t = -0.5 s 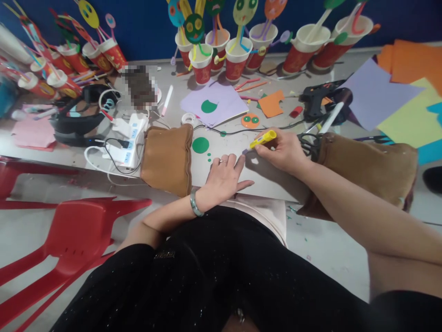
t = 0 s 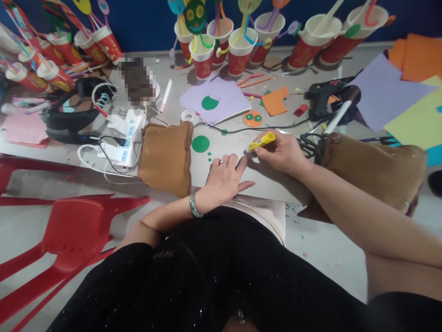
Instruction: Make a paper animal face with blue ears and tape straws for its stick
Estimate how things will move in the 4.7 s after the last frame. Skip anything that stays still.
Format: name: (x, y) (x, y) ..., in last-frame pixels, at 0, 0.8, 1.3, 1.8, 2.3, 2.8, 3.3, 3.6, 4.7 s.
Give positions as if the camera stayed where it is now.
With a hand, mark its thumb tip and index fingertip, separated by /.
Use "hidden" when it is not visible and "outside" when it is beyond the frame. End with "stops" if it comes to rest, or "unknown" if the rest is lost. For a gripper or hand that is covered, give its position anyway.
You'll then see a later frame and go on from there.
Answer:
yellow glue stick: (261, 142) (259, 145) (258, 143) (256, 147) (270, 131) (257, 143) (258, 142) (263, 136) (265, 140)
right hand: (253, 150)/(253, 146) (255, 151)/(253, 147) (254, 150)/(253, 147) (251, 152)/(252, 149) (257, 133)/(266, 138) (250, 151)/(252, 149) (251, 149)/(252, 145) (252, 143)/(258, 140) (260, 147)/(261, 145)

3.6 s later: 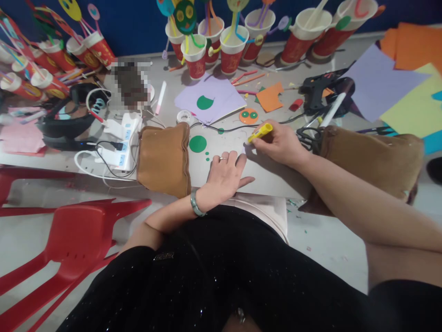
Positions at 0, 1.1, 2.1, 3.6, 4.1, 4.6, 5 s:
yellow glue stick: (260, 133) (262, 137) (269, 136) hidden (301, 70) (296, 85) (297, 84)
left hand: (251, 176)/(241, 156) (253, 174)/(240, 155) (256, 175)/(242, 154) (251, 187)/(238, 169) (239, 192)/(235, 182) (242, 191)/(236, 190) (239, 187)/(236, 188)
right hand: (249, 140)/(255, 137) (257, 144)/(258, 142) (264, 145)/(265, 142) unknown

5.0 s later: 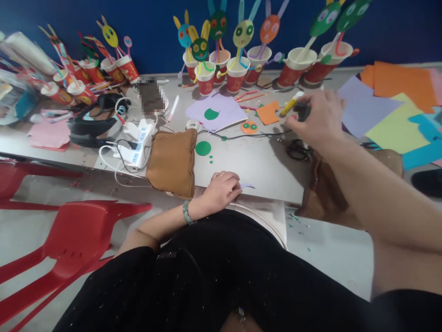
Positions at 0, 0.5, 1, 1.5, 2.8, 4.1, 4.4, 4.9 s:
curved purple paper mouth strip: (247, 186) (246, 184) (247, 181) (277, 118) (285, 109) (268, 147) (253, 166) (249, 168)
orange paper face with green eyes: (249, 127) (249, 127) (249, 127) (249, 127) (254, 129) (250, 164) stops
left hand: (240, 189)/(237, 191) (243, 182)/(237, 185) (244, 179)/(239, 180) (244, 159)/(235, 163) (244, 132)/(254, 124) (242, 166)/(241, 161) (242, 183)/(237, 188) (246, 181)/(243, 181)
right hand: (284, 118)/(294, 105) (251, 186)/(250, 177) (248, 181)/(254, 182) (273, 123)/(285, 128) (284, 113)/(293, 119) (266, 149)/(277, 152) (250, 166)/(261, 168) (244, 166)/(260, 170)

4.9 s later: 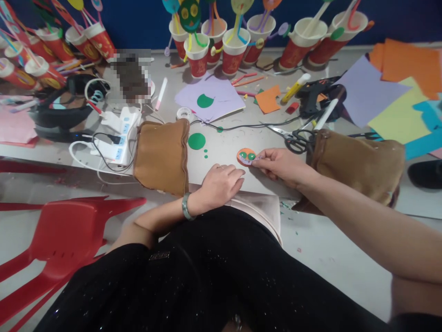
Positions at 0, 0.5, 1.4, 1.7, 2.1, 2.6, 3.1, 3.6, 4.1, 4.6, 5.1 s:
left hand: (243, 176)/(240, 176) (244, 176)/(241, 169) (237, 168)/(237, 155) (241, 179)/(242, 172) (244, 182)/(244, 165) stops
right hand: (241, 160)/(258, 164) (244, 164)/(258, 168) (245, 163)/(259, 168) (243, 161)/(258, 167) (243, 162)/(257, 167) (242, 162)/(257, 167) (240, 161)/(259, 167) (247, 164)/(258, 168) (250, 163)/(260, 167) (256, 170)/(259, 170) (249, 175)/(253, 166)

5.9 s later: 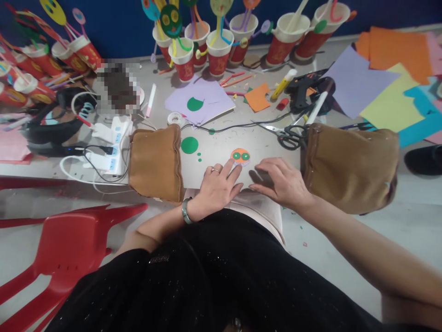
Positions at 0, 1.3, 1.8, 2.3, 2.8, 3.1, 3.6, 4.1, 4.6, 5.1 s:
left hand: (242, 183)/(239, 165) (250, 191)/(239, 163) (251, 194)/(240, 161) (248, 195)/(239, 163) (209, 122)/(204, 113) (194, 99)/(198, 94) (189, 99)/(197, 95) (193, 102)/(196, 100) (195, 104)/(196, 98) (195, 95)/(198, 96)
right hand: (249, 186)/(250, 167) (242, 205)/(247, 161) (242, 202)/(247, 164) (241, 204)/(244, 167) (242, 188)/(234, 170) (250, 163)/(242, 163) (219, 102)/(218, 99) (221, 104)/(217, 103) stops

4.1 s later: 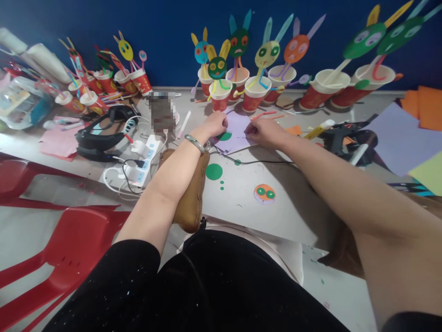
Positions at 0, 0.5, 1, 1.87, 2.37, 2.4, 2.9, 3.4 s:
purple-topped paper stack with green cutout: (232, 133) (232, 133) (232, 133) (232, 133) (241, 131) (242, 131) (250, 132) (241, 117)
left hand: (222, 130)/(225, 129) (223, 132)/(225, 127) (226, 124)/(227, 126) (229, 126)/(234, 123) unknown
right hand: (249, 135)/(244, 134) (248, 138)/(245, 134) (248, 137)/(244, 135) (259, 131)/(262, 128) (266, 132)/(270, 129) (266, 132)/(269, 130) (262, 149)/(258, 149) (258, 143)/(246, 122)

